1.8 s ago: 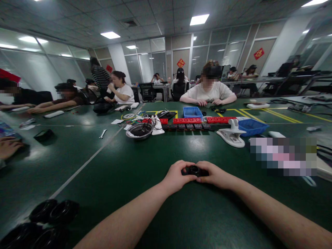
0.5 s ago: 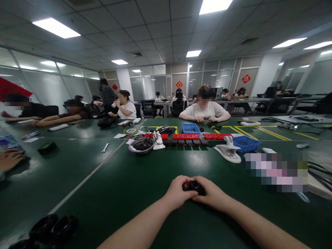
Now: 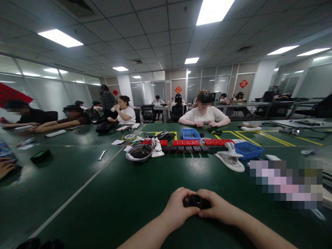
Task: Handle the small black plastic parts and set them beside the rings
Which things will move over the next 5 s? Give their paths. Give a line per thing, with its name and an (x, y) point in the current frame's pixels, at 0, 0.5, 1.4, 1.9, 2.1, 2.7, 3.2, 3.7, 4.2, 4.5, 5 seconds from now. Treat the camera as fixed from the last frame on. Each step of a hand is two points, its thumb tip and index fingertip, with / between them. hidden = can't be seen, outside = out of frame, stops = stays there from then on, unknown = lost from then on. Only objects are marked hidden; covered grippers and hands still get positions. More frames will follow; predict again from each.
left hand: (199, 212)/(197, 197) (199, 213)/(197, 197) (196, 208)/(194, 195) (196, 210)/(196, 193) (197, 209)/(196, 195) (198, 208)/(193, 194) (197, 207)/(197, 193) (197, 207)/(197, 193) (198, 209)/(196, 195) (198, 205)/(193, 193) (197, 209)/(195, 196)
right hand: (201, 216)/(195, 205) (200, 215)/(195, 203) (197, 217)/(191, 196) (200, 211)/(194, 203) (199, 210)/(196, 205) (196, 208)/(201, 203) (199, 214)/(193, 201) (199, 211)/(196, 205) (200, 210)/(198, 205) (196, 208)/(201, 204) (198, 217)/(192, 202)

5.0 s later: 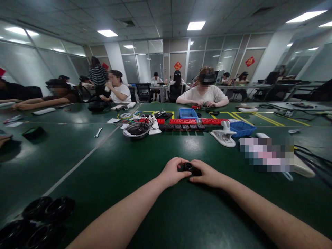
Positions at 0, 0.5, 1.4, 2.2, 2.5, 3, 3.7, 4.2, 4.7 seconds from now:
right hand: (190, 180)/(186, 169) (192, 176)/(191, 172) (188, 175)/(194, 171) (190, 175)/(186, 166) (190, 175)/(185, 166) (190, 174)/(187, 170) (186, 175)/(187, 166) (190, 174)/(187, 170) (189, 174)/(188, 170)

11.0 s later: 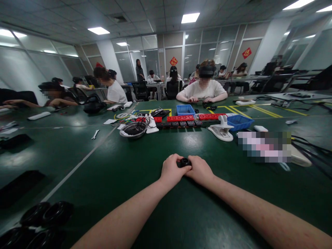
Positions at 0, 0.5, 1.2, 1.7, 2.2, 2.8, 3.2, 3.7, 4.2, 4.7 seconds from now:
left hand: (189, 168)/(184, 161) (189, 170)/(188, 161) (189, 170)/(187, 161) (189, 170)/(185, 161) (188, 169)/(186, 161) (189, 170)/(187, 161) (189, 170)/(187, 161) (188, 167)/(184, 160) (191, 173)/(188, 163) (193, 173)/(189, 164)
right hand: (185, 169)/(189, 167) (188, 173)/(186, 168) (188, 173)/(187, 168) (186, 173)/(190, 167) (184, 175)/(183, 163) (188, 173)/(187, 169) (188, 173)/(187, 169) (186, 170)/(190, 166) (189, 176)/(188, 170) (190, 174)/(187, 170)

